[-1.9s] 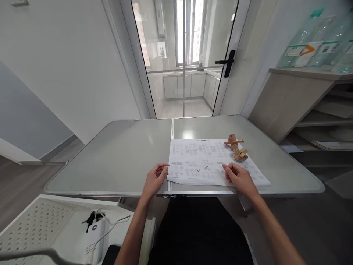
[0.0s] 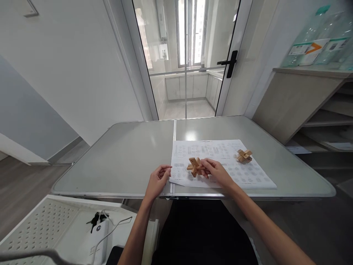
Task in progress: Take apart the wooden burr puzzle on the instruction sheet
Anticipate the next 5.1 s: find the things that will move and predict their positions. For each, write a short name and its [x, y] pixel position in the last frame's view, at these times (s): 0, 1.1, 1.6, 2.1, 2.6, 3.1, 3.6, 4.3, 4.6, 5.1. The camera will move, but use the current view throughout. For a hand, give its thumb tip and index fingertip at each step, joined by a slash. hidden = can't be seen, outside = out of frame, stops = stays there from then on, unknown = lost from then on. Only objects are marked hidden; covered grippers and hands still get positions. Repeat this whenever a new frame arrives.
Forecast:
wooden burr puzzle: [195, 167] [195, 172] [195, 172] stops
notched wooden puzzle slat: hidden hidden hidden [201, 168] [201, 167] [203, 163] [200, 161] stops
left hand: [170, 169]/[171, 169] [202, 185]/[199, 161] [202, 189]/[198, 162] [201, 187]/[195, 165] [201, 187]/[196, 164] [202, 188]/[197, 165] [200, 184]/[197, 162] [201, 184]/[195, 159] stops
right hand: [202, 160]/[202, 169] [202, 165]/[199, 168] [201, 166]/[199, 168] [202, 165]/[200, 166] [204, 164]/[201, 166] [208, 162]/[204, 163] [203, 164]/[204, 164] [204, 165]/[204, 163] [204, 164]/[201, 162] [200, 168]/[198, 168]

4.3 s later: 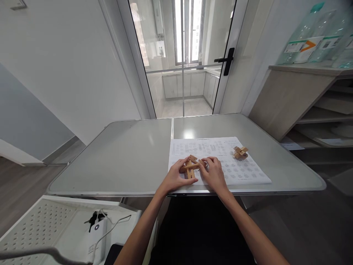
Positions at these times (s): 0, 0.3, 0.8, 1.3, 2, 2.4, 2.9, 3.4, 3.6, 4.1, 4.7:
slotted wooden puzzle slat: [191, 166] [191, 166] [190, 166] [194, 163] [194, 160] [192, 162] [191, 162] [192, 162] [192, 161] [208, 146] [207, 157]
left hand: [198, 181]/[192, 157] [197, 180]/[189, 155] [198, 182]/[191, 155] [199, 188]/[193, 157] [193, 170]/[190, 176] [194, 171]/[190, 174] [194, 172]/[189, 177] [194, 172]/[189, 177] [194, 171]/[189, 177] [193, 172]/[187, 176] [190, 165]/[192, 167]
right hand: [201, 163]/[201, 161] [201, 162]/[198, 160] [197, 166]/[196, 165] [198, 164]/[197, 164] [201, 163]/[201, 164] [197, 167]/[195, 161] [199, 166]/[195, 163] [200, 165]/[197, 162] [200, 165]/[197, 162] [213, 151]/[211, 154] [212, 159]/[212, 162]

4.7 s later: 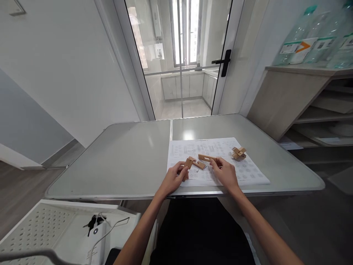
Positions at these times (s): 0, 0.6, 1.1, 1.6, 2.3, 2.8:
wooden burr puzzle: [186, 169] [194, 167] [195, 168] [193, 166] [199, 165] [198, 163]
left hand: [188, 167]/[191, 169] [193, 166]/[193, 167] [194, 166]/[193, 163] [194, 168]/[188, 158] [204, 168]/[202, 159] [205, 164]/[201, 157]
right hand: [211, 160]/[211, 164] [210, 161]/[209, 161] [208, 161]/[205, 160] [207, 162]/[203, 160] [207, 161]/[203, 161] [208, 161]/[206, 160]

